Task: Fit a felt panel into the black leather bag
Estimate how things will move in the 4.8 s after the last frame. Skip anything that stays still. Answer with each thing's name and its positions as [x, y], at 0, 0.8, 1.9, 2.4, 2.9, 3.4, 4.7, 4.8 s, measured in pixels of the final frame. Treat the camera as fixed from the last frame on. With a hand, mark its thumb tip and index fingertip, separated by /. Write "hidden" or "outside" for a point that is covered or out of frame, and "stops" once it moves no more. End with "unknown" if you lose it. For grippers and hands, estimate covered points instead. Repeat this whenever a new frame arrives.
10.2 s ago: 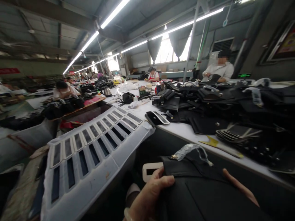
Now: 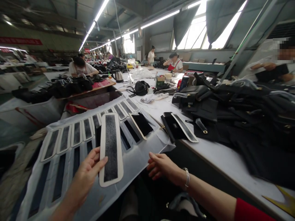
black leather bag: [184, 210] outside outside outside outside outside outside outside
gray felt panel with cream border: [111, 149] [240, 204] outside outside outside outside outside outside
left hand: [111, 155]/[109, 147] outside outside outside/[162, 219] outside/[168, 220] outside/[166, 219] outside/[161, 213] outside/[160, 214]
right hand: [149, 152]/[149, 164] outside/[230, 179] outside outside outside outside outside outside

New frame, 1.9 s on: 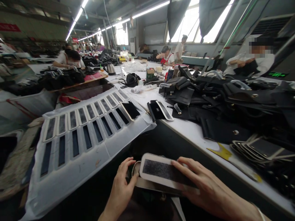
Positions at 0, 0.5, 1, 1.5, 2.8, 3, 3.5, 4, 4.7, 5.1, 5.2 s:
black leather bag: [154, 200] [154, 198] [152, 197] [150, 198] [146, 203] [145, 205] [144, 206] [143, 207] [166, 203] [177, 201] [176, 203]
gray felt panel with cream border: [168, 173] [161, 178] [164, 177] [165, 177] [166, 176] [166, 176] [165, 177] [166, 176] [169, 174] [170, 174] [167, 175]
left hand: [137, 172]/[136, 163] [129, 166]/[139, 163] [130, 166]/[141, 161] [130, 166]/[141, 162] [130, 166]/[138, 161] [130, 168]/[138, 162] [131, 168]/[137, 162] [134, 167]/[138, 161] unknown
right hand: [188, 183]/[172, 163] [184, 191]/[164, 169] [163, 176]/[155, 169] [156, 184]/[142, 177] [155, 184]/[144, 186] [151, 182]/[138, 177] [140, 176]/[135, 181] [141, 179]/[135, 178] [200, 156]/[197, 156] unknown

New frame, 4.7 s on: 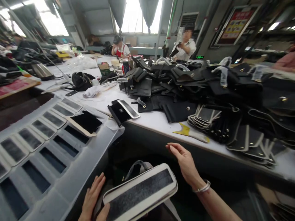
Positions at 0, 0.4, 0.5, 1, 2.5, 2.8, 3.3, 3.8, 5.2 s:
black leather bag: [151, 217] [166, 203] [166, 202] [171, 202] [168, 205] [173, 210] [166, 211] [154, 204] [136, 170]
gray felt panel with cream border: [143, 189] [145, 187] [144, 186] [147, 184] [146, 185] [143, 187] [139, 192] [140, 192] [143, 185]

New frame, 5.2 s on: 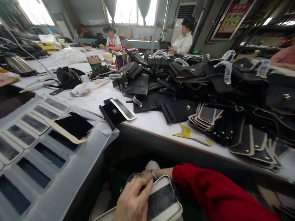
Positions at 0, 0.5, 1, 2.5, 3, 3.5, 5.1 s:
black leather bag: [131, 187] [127, 190] [126, 196] outside outside outside [133, 205]
gray felt panel with cream border: [141, 207] [143, 207] [137, 214] outside outside outside outside
left hand: [143, 192]/[153, 183] [150, 193]/[157, 182] [155, 196]/[159, 185] [112, 203]/[115, 198] [112, 187]/[119, 187] [108, 195]/[108, 206] [164, 216]/outside

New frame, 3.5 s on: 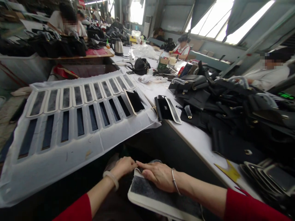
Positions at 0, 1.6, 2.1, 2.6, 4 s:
black leather bag: [152, 212] [168, 183] [174, 181] [171, 184] [154, 200]
gray felt panel with cream border: [166, 198] [166, 197] [168, 193] [168, 195] [167, 192]
left hand: [141, 161]/[137, 167] [192, 215]/outside [189, 210]/[185, 220] [188, 209]/[186, 219] [157, 204]/[155, 205]

